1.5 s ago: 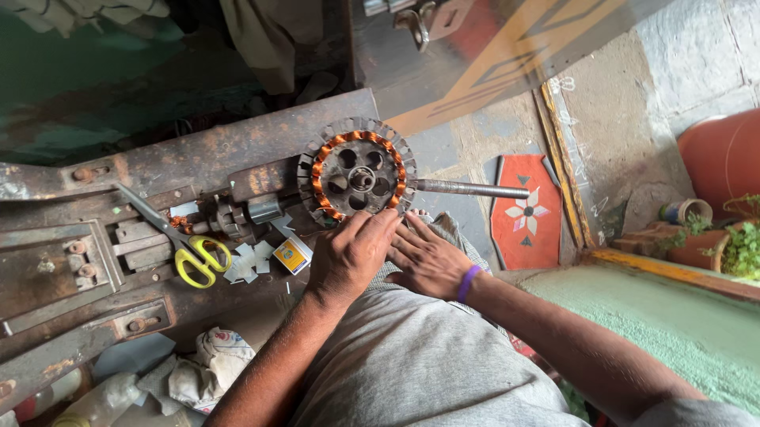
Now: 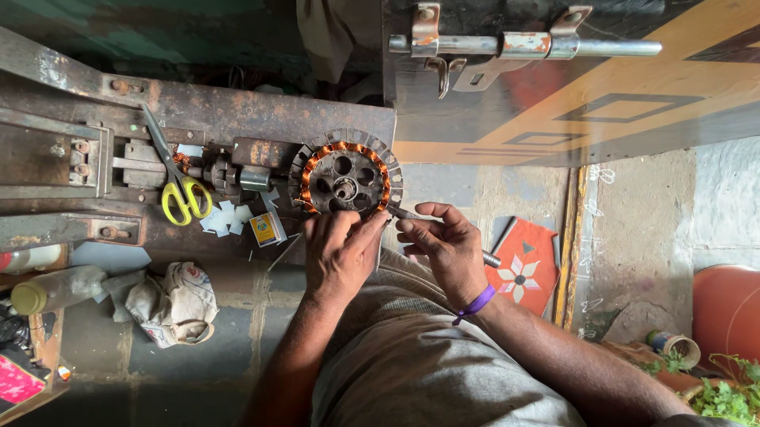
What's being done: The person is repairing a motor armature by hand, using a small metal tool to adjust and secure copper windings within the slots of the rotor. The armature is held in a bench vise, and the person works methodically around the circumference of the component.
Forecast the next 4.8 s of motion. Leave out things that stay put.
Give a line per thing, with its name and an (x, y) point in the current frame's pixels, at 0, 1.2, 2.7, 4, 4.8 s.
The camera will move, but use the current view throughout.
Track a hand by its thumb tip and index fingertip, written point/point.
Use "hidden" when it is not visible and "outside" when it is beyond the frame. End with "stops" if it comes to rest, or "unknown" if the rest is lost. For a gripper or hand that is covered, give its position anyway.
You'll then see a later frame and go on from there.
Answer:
right hand: (413, 226)/(417, 211) (410, 233)/(402, 241) (412, 243)/(415, 224) (413, 220)/(408, 222) (403, 222)/(407, 221)

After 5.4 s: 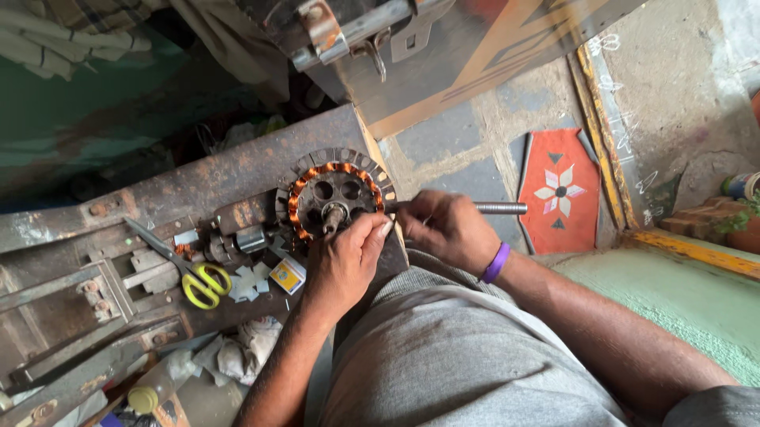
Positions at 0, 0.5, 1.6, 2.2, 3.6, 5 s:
right hand: (403, 222)/(406, 221) (404, 232)/(408, 227) (402, 238)/(400, 234) (398, 225)/(401, 224) (398, 235)/(399, 227) (404, 224)/(404, 220)

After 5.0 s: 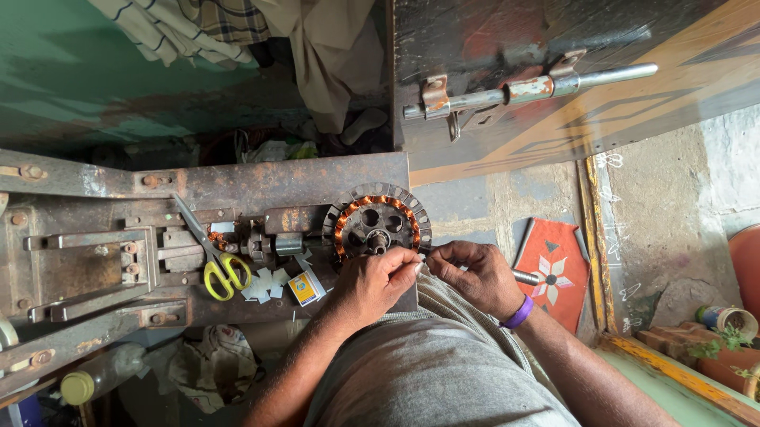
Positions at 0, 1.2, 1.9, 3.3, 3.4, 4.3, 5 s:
right hand: (435, 266)/(433, 263) (430, 276)/(428, 271) (408, 304)/(397, 297) (445, 275)/(447, 260) (439, 277)/(441, 252) (457, 250)/(450, 274) (433, 256)/(436, 260)

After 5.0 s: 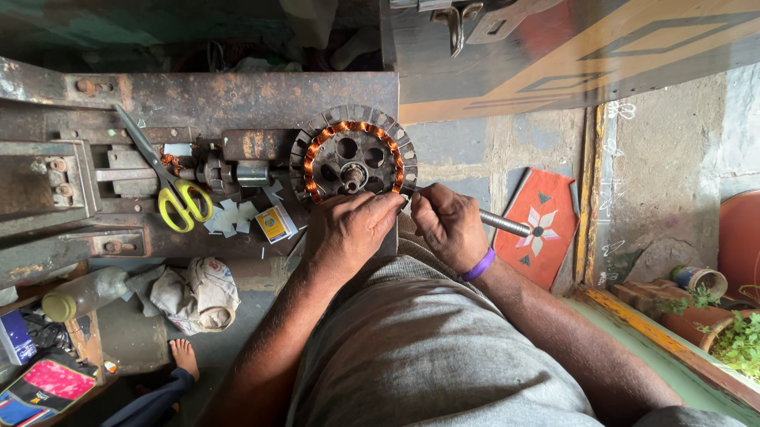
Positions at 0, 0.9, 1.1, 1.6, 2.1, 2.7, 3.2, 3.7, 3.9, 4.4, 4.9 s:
right hand: (415, 200)/(419, 205) (417, 208)/(422, 207) (414, 206)/(420, 203) (455, 194)/(438, 208) (421, 206)/(422, 204) (429, 201)/(413, 207) (419, 205)/(409, 204) (428, 205)/(426, 194) (420, 217)/(419, 196) (425, 222)/(415, 200) (413, 211)/(414, 197)

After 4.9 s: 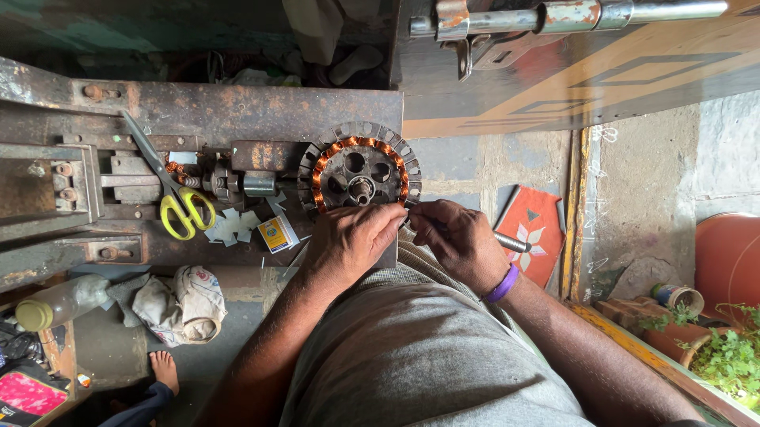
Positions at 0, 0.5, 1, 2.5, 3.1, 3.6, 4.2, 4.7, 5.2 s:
thin copper wire end: (408, 215) (409, 211) (411, 209) (405, 205) (405, 207) (409, 212) (414, 196) (409, 198) (410, 205)
left hand: (400, 224)/(398, 212) (396, 226)/(397, 213) (400, 221)/(399, 208) (396, 217)/(392, 213) (398, 220)/(391, 215) (399, 222)/(401, 210) (403, 205)/(401, 197) stops
right hand: (416, 224)/(417, 211) (422, 210)/(413, 219) (430, 217)/(430, 200) (439, 221)/(410, 209) (439, 220)/(412, 211) (436, 201)/(440, 180) (430, 200)/(433, 195) (429, 201)/(426, 183) (426, 202)/(418, 214)

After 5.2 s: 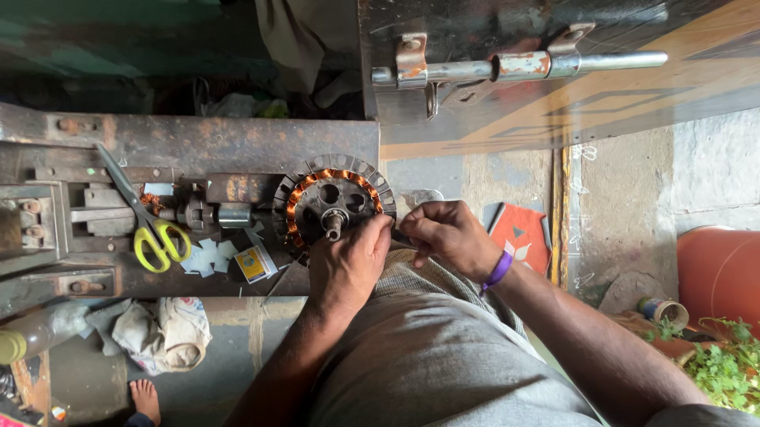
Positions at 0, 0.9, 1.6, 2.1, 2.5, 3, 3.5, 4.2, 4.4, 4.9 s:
left hand: (388, 226)/(385, 217) (388, 230)/(386, 223) (389, 233)/(390, 223) (398, 239)/(398, 224) (395, 235)/(391, 227) stops
right hand: (411, 221)/(404, 232) (424, 229)/(419, 245) (421, 243)/(413, 250) (421, 226)/(409, 230) (417, 223)/(406, 223) (413, 245)/(409, 237) (405, 246)/(404, 245) (410, 232)/(404, 227) (405, 247)/(402, 240) (401, 247)/(400, 242)

